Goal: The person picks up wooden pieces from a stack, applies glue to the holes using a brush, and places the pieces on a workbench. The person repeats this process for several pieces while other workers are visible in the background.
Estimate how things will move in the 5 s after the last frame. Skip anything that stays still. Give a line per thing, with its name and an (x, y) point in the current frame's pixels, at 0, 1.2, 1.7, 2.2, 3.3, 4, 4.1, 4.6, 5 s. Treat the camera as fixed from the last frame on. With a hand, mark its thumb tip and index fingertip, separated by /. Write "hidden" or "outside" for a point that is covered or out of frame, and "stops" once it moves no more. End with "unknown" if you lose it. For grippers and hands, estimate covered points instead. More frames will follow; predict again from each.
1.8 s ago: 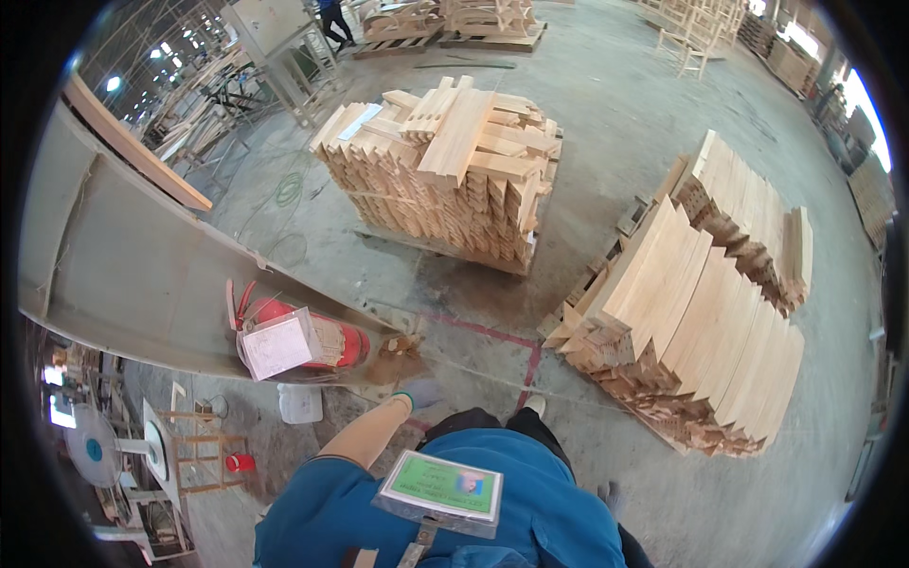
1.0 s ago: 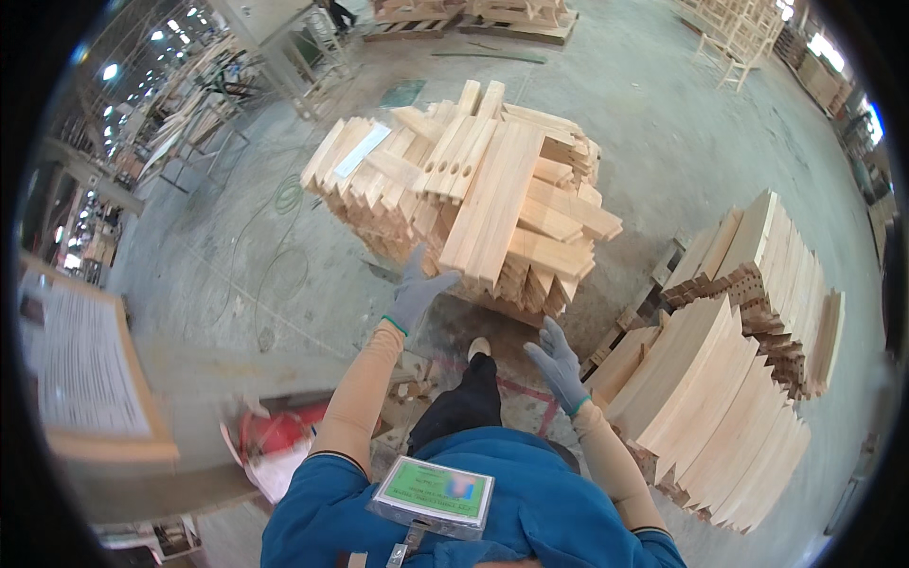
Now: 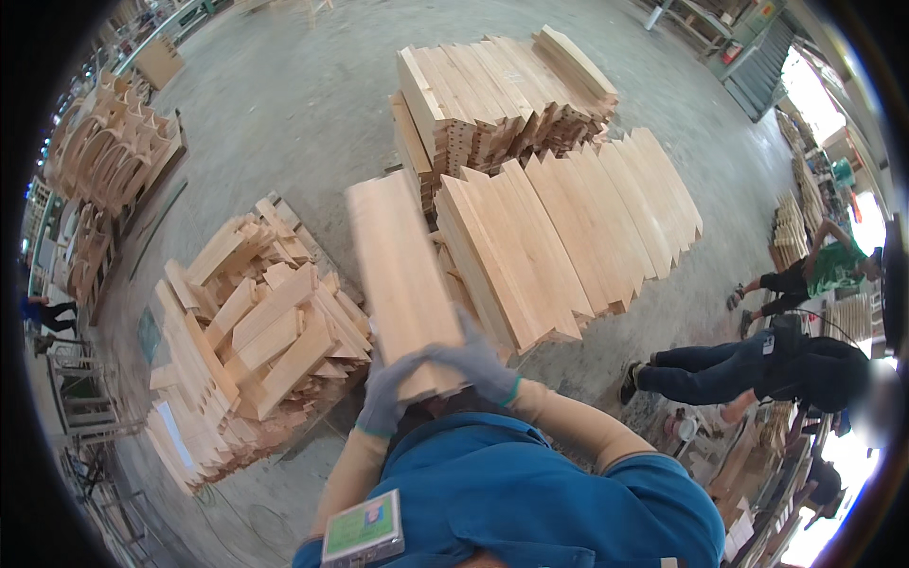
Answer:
bundle of short drilled wooden pieces: (199, 355) (199, 355) (210, 362) (217, 363) (223, 372) (229, 367) (239, 370) (251, 358) (251, 399)
short angled wooden piece: (295, 362) (295, 362) (302, 381) (235, 359) (244, 362) (247, 351) (254, 352) (273, 337) hidden
short angled wooden piece: (274, 305) (274, 305) (274, 305) (274, 305) (333, 340) (328, 367) stops
short angled wooden piece: (267, 345) (267, 345) (267, 345) (267, 345) (300, 370) hidden hidden hidden hidden
left hand: (434, 375)/(423, 346) (230, 378)/(190, 384) (227, 371)/(194, 368) (224, 379)/(195, 376) (296, 359)/(301, 374) (210, 405)/(207, 408) (199, 400)/(203, 401) (196, 363)/(208, 352) (204, 409)/(201, 392)
right hand: (428, 349)/(451, 305) (351, 371)/(328, 333) (331, 383)/(309, 355) (228, 367)/(239, 344) (358, 359)/(345, 316) (240, 364)/(243, 352) (240, 348)/(244, 349) (236, 323)/(238, 326) (176, 421)/(170, 401)

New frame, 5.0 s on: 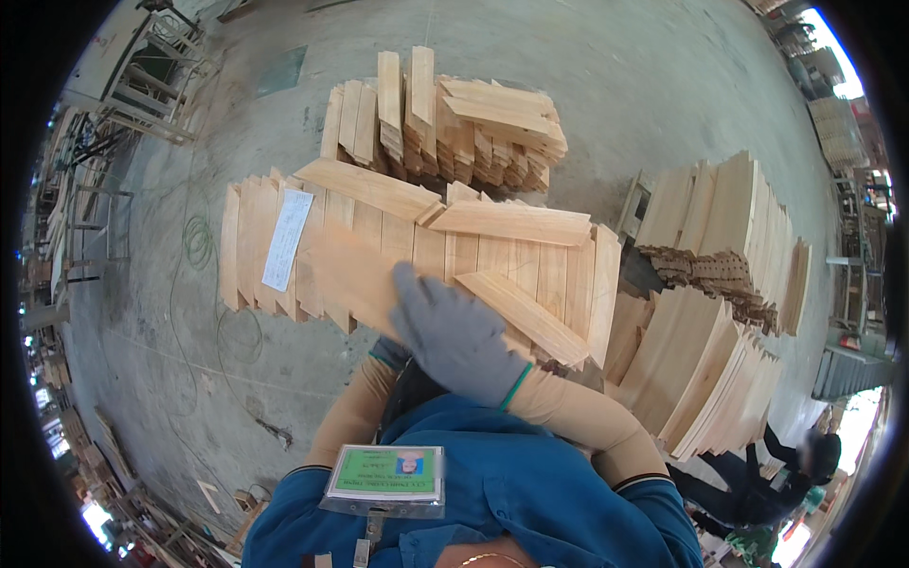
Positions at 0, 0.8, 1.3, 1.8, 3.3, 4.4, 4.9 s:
bundle of short drilled wooden pieces: (443, 297) (379, 397) (376, 400) hidden (449, 352) (640, 514) (572, 553)
short angled wooden piece: (523, 315) (497, 278) (368, 262) (390, 313) hidden hidden hidden
left hand: (395, 277)/(418, 262) (361, 349)/(367, 350) (353, 341)/(381, 313) unknown
right hand: (409, 313)/(413, 273) (496, 326)/(522, 282) (396, 300)/(389, 244) (424, 340)/(416, 305) (481, 351)/(487, 298) (665, 518)/(654, 497) outside/(570, 562)

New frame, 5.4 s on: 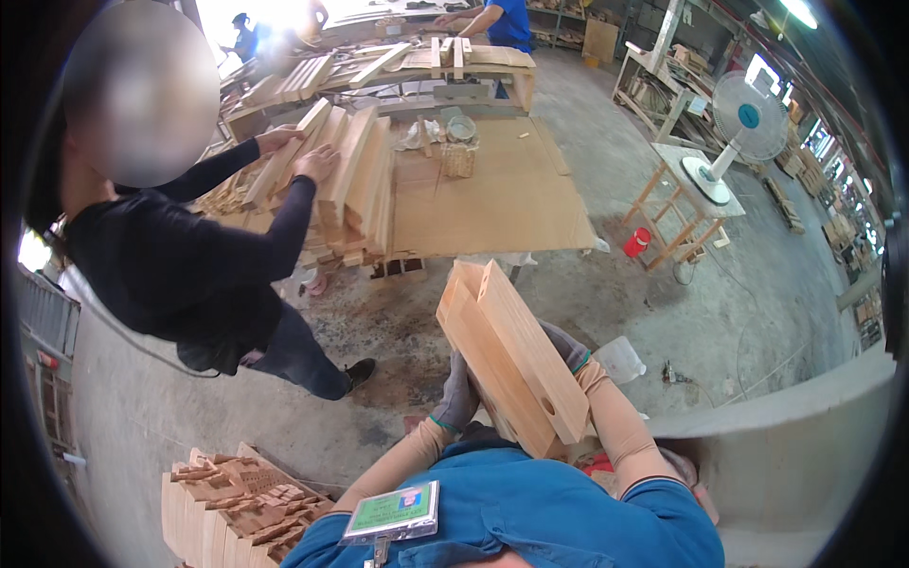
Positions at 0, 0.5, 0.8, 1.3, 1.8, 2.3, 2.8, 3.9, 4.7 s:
bundle of short drilled wooden pieces: (511, 358) (537, 242) (538, 205) (533, 177) (534, 154) stops
pair of short drilled wooden pieces: hidden hidden hidden hidden hidden (540, 166) (479, 148) (350, 152) (410, 164)
thin glue brush: hidden hidden hidden hidden hidden hidden hidden (455, 137) (487, 128)
left hand: (456, 348)/(477, 340) (501, 208)/(515, 215) (510, 171)/(524, 186) (531, 153)/(516, 163) (542, 152)/(522, 164) (533, 158)/(530, 167) (503, 157)/(483, 149) (370, 172)/(361, 161) (416, 171)/(408, 172)
right hand: (524, 333)/(509, 319) (554, 213)/(542, 211) (556, 184)/(549, 183) (551, 165)/(545, 174) (535, 161)/(543, 157) (528, 162)/(546, 148) (506, 159)/(498, 145) (455, 141)/(453, 141) (483, 126)/(485, 127)

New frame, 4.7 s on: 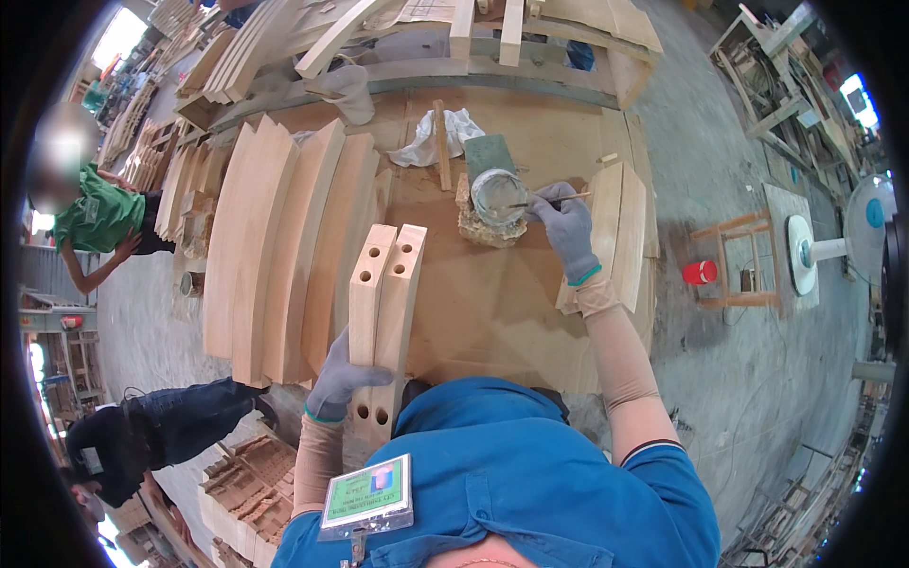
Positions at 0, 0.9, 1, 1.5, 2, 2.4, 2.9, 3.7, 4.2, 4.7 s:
pair of short drilled wooden pieces: (382, 327) (396, 317) (395, 318) (410, 326) (417, 343) (416, 343) (421, 342) (389, 315) (390, 307) (403, 310)
thin glue brush: (547, 200) (559, 240) (554, 247) (538, 181) (462, 198) (464, 200) (469, 188) (550, 204) (549, 231) (533, 193)
left hand: (386, 380)/(383, 325) (396, 370)/(396, 312) (396, 371)/(395, 312) (417, 371)/(414, 299) (426, 389)/(421, 309) (425, 393)/(420, 311) (427, 395)/(420, 311) (393, 365)/(386, 302) (391, 354)/(393, 304) (406, 360)/(398, 295)
right hand: (539, 194)/(542, 197) (538, 224)/(542, 230) (540, 229)/(543, 236) (570, 164)/(569, 167) (421, 211)/(445, 214) (423, 207)/(448, 212) (419, 204)/(453, 204) (529, 199)/(534, 202) (531, 218)/(536, 223) (554, 189)/(556, 188)

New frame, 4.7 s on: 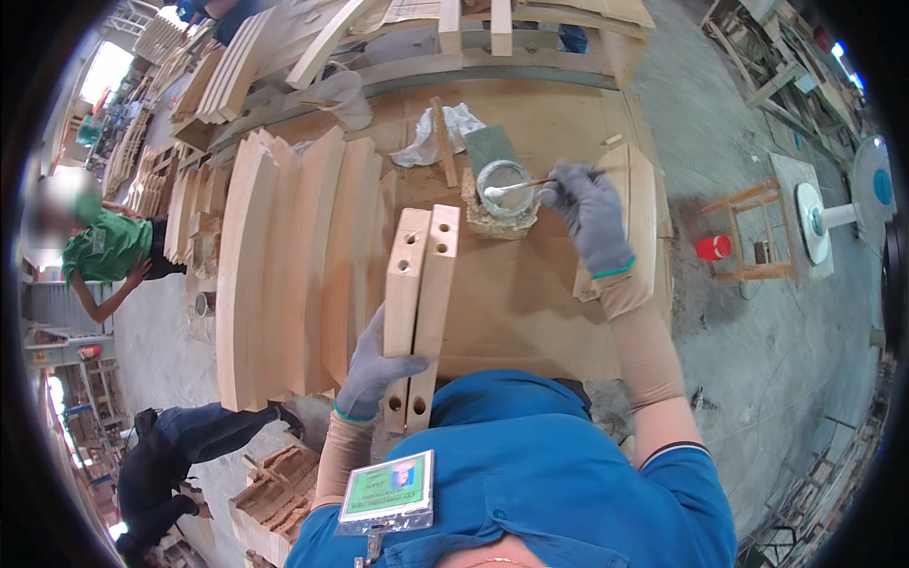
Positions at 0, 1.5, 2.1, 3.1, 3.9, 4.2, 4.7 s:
pair of short drilled wooden pieces: (419, 312) (431, 331) (476, 251) outside outside outside outside
thin glue brush: (540, 182) (516, 168) (698, 184) outside outside (581, 14) (565, 145)
left hand: (426, 363)/(413, 297) (436, 392)/(424, 310) (483, 323)/(467, 226) (411, 60)/(424, 40) (403, 130)/(401, 111) (421, 160)/(415, 146) (410, 334)/(368, 310)
right hand: (561, 175)/(563, 174) (492, 188)/(506, 183) (670, 186)/(677, 167) outside outside outside (533, 170)/(522, 131)

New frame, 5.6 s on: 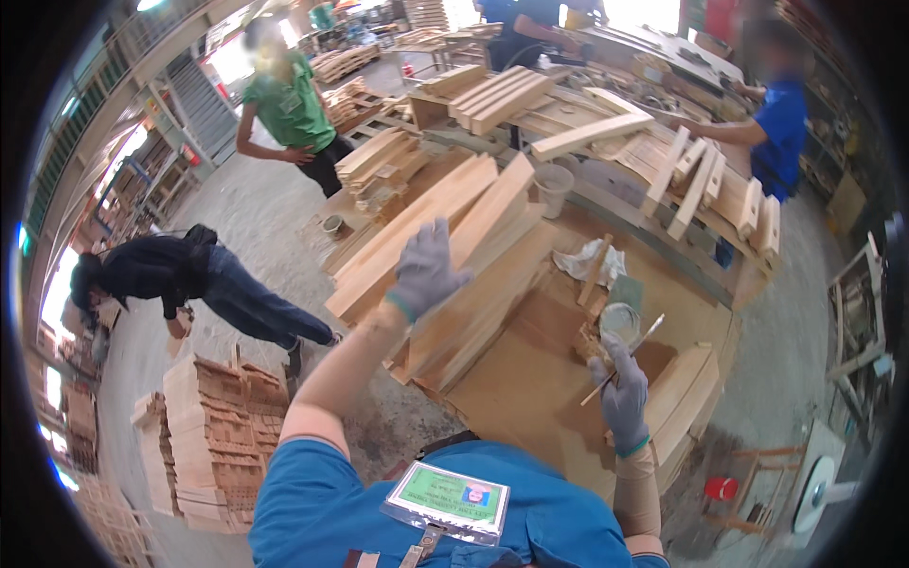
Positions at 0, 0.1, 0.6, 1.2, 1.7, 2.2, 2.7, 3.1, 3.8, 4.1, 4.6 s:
thin glue brush: (622, 361) (650, 369) (662, 345) (657, 341) (654, 348) (643, 360) (648, 356) (641, 356) (651, 357) (641, 356) (637, 364)
long curved wooden piece: (457, 241) (465, 237) (480, 280) (499, 364) stops
left hand: (467, 274)/(437, 222) (500, 240)/(471, 204) (500, 278)/(496, 283) (510, 357)/(513, 358) (508, 359)/(512, 360) stops
right hand: (601, 361)/(609, 338) (643, 359)/(643, 336) (653, 339)/(654, 342) (643, 331)/(643, 335) (641, 336)/(641, 343) (641, 352)/(644, 353) (637, 341)/(639, 348) (628, 342)/(630, 348) (642, 345)/(642, 346) (629, 343)/(631, 346) (634, 351)/(634, 353)

